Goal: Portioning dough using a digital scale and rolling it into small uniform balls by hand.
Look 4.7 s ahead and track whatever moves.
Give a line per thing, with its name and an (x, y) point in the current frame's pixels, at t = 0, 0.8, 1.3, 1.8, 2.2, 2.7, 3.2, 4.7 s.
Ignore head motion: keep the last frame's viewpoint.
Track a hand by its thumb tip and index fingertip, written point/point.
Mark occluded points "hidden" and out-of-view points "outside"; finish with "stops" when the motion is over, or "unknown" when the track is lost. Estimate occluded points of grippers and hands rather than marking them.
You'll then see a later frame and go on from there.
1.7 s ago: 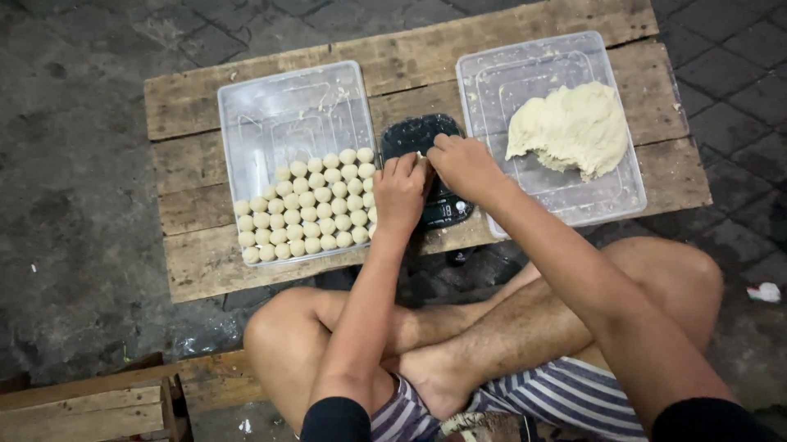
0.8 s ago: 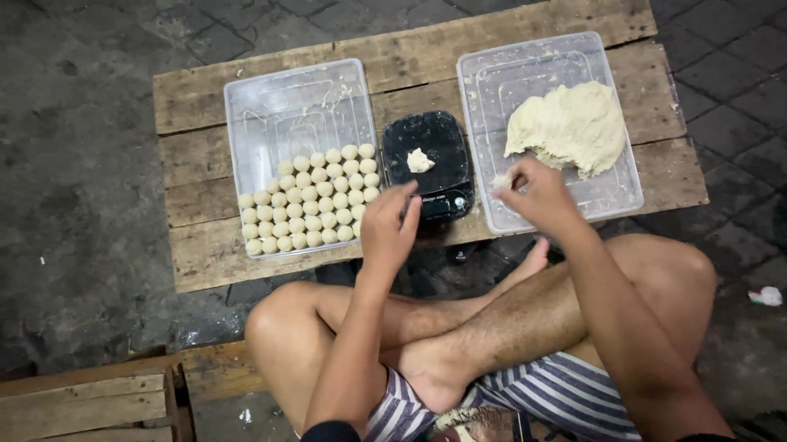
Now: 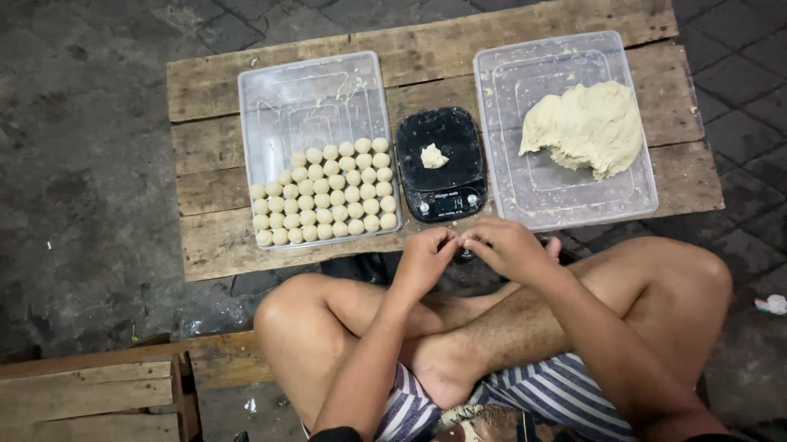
pale dough portion: (433, 156) (433, 156) (433, 156) (433, 156) (433, 156) (433, 156) (433, 156) (450, 153)
small dough scrap: (459, 238) (484, 242) (499, 244) (485, 232) (487, 237) (378, 179) hidden hidden
left hand: (460, 240)/(459, 244) (410, 191)/(404, 186) (494, 244)/(482, 250) (476, 237)/(474, 224) (478, 242)/(478, 242) (387, 185)/(375, 171) (462, 220)/(456, 219) (450, 160)/(434, 151)
right hand: (466, 243)/(466, 240) (441, 151)/(446, 140) (502, 248)/(499, 244) (492, 231)/(492, 230) (491, 232)/(490, 238) (435, 149)/(440, 150) (465, 233)/(458, 217) (522, 194)/(530, 170)

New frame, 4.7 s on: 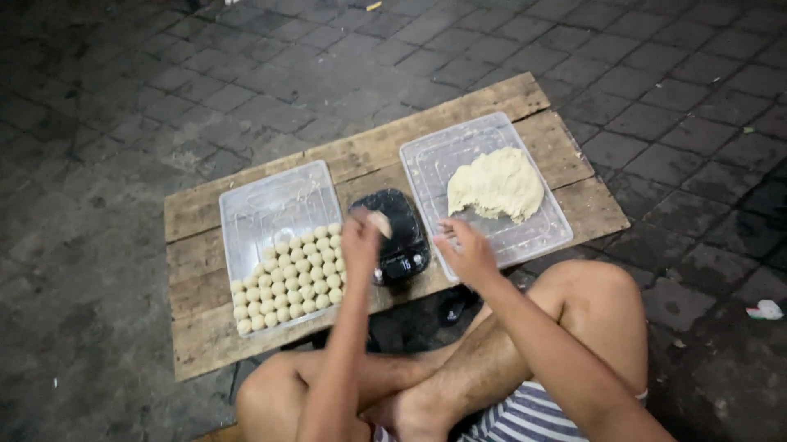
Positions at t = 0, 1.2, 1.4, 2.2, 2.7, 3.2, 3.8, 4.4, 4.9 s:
pale dough portion: (380, 223) hidden hidden hidden (240, 276) (245, 264) (250, 251) stops
left hand: (382, 229)/(369, 224) (419, 323)/(420, 296) (395, 332)/(387, 309) (404, 303)/(412, 303) (212, 264)/(240, 260) (231, 237)/(245, 241) (438, 287)/(430, 280) (496, 281)/(495, 264) (495, 270)/(489, 265)
right hand: (435, 245)/(441, 226) (400, 346)/(392, 290) (399, 335)/(390, 285) (390, 340)/(383, 280) (384, 292)/(386, 299) (379, 294)/(384, 300) (500, 220)/(500, 195) (505, 218)/(504, 216) (480, 220)/(479, 209)

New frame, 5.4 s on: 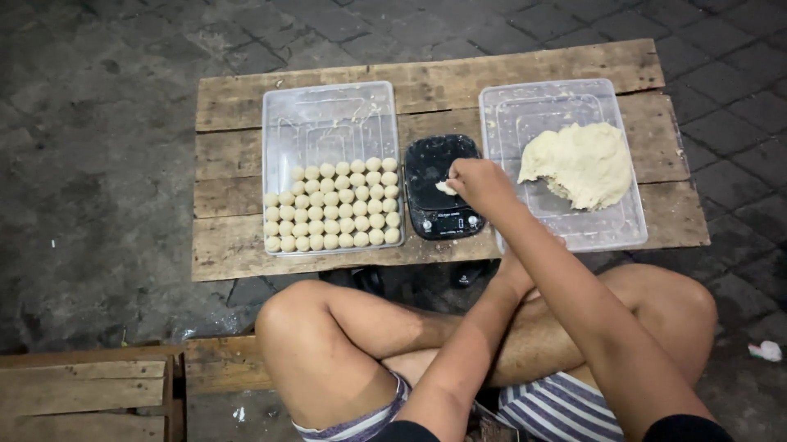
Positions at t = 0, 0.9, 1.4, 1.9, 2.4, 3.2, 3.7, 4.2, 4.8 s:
small dough scrap: hidden hidden hidden (498, 164) (452, 175) hidden hidden hidden hidden
left hand: (546, 259)/(548, 249) (550, 263)/(554, 249) (553, 258)/(558, 250) (554, 258)/(553, 252) (548, 258)/(552, 247) (551, 260)/(553, 251) (546, 284)/(554, 264) (520, 261)/(522, 254) (513, 253)/(509, 258)
right hand: (453, 183)/(457, 180) (549, 174)/(572, 143) (556, 180)/(560, 179) (509, 181)/(505, 166) (454, 182)/(450, 167) (553, 174)/(555, 167) (554, 199)/(568, 181) (549, 186)/(557, 172) (542, 176)/(544, 172)

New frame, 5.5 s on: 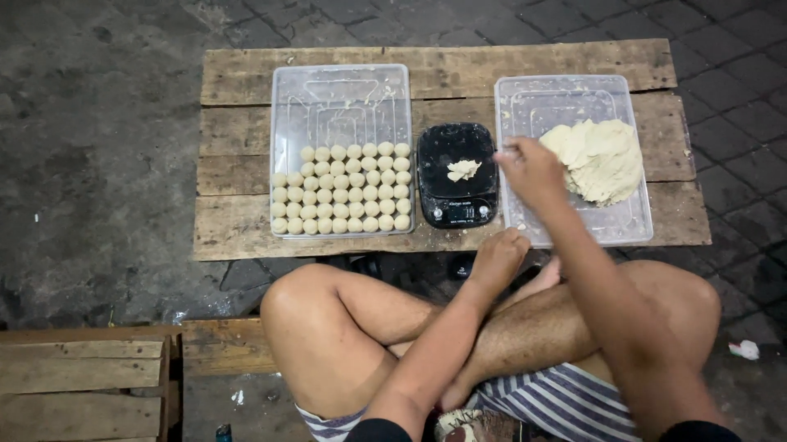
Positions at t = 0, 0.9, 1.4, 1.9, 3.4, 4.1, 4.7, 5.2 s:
left hand: (519, 249)/(518, 250) (503, 216)/(491, 215) (470, 169)/(464, 171) (513, 271)/(533, 265) (495, 322)/(504, 273) (451, 323)/(453, 293) (454, 257)/(480, 264) (446, 258)/(461, 262)
right hand: (498, 160)/(506, 149) (546, 206)/(549, 196) (546, 207)/(543, 196) (535, 261)/(529, 219) (482, 344)/(489, 277) (456, 319)/(472, 250) (447, 307)/(456, 267) (467, 301)/(468, 265)

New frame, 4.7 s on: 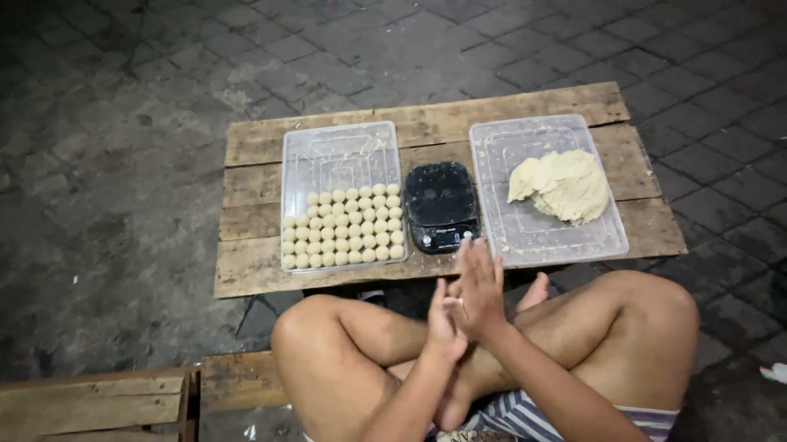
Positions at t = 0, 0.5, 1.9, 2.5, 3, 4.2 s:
left hand: (440, 271)/(465, 277) (438, 279)/(453, 282) (330, 202)/(322, 196) (553, 279)/(557, 258) (559, 267)/(553, 264) (549, 269)/(546, 265)
right hand: (432, 309)/(439, 276) (450, 304)/(448, 272) (458, 261)/(465, 263) (592, 194)/(605, 173) (575, 197)/(578, 194) (454, 198)/(455, 188)

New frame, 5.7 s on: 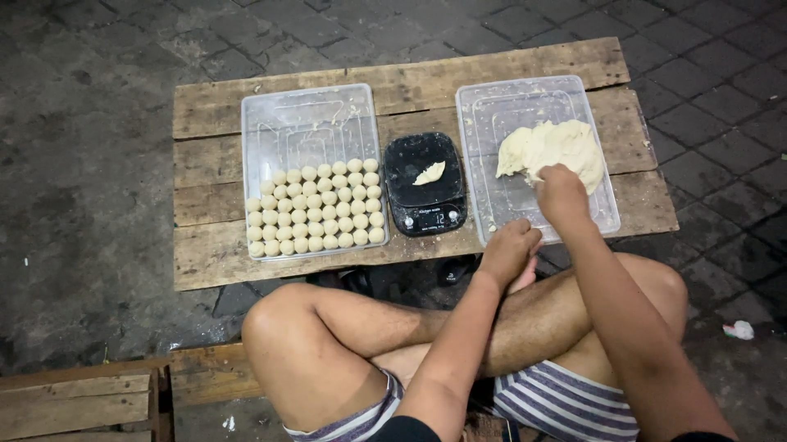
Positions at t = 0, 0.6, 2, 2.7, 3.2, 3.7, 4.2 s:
left hand: (539, 240)/(530, 243) (531, 243)/(527, 241) (534, 242)/(530, 242) (529, 245)/(530, 239) (529, 246)/(527, 240) (517, 306)/(518, 296) (490, 323)/(483, 323)
right hand: (541, 183)/(542, 180) (443, 170)/(441, 164) (520, 165)/(525, 165) (435, 166)/(446, 148) (513, 216)/(512, 205) (499, 229)/(501, 218) (501, 229)/(499, 222)

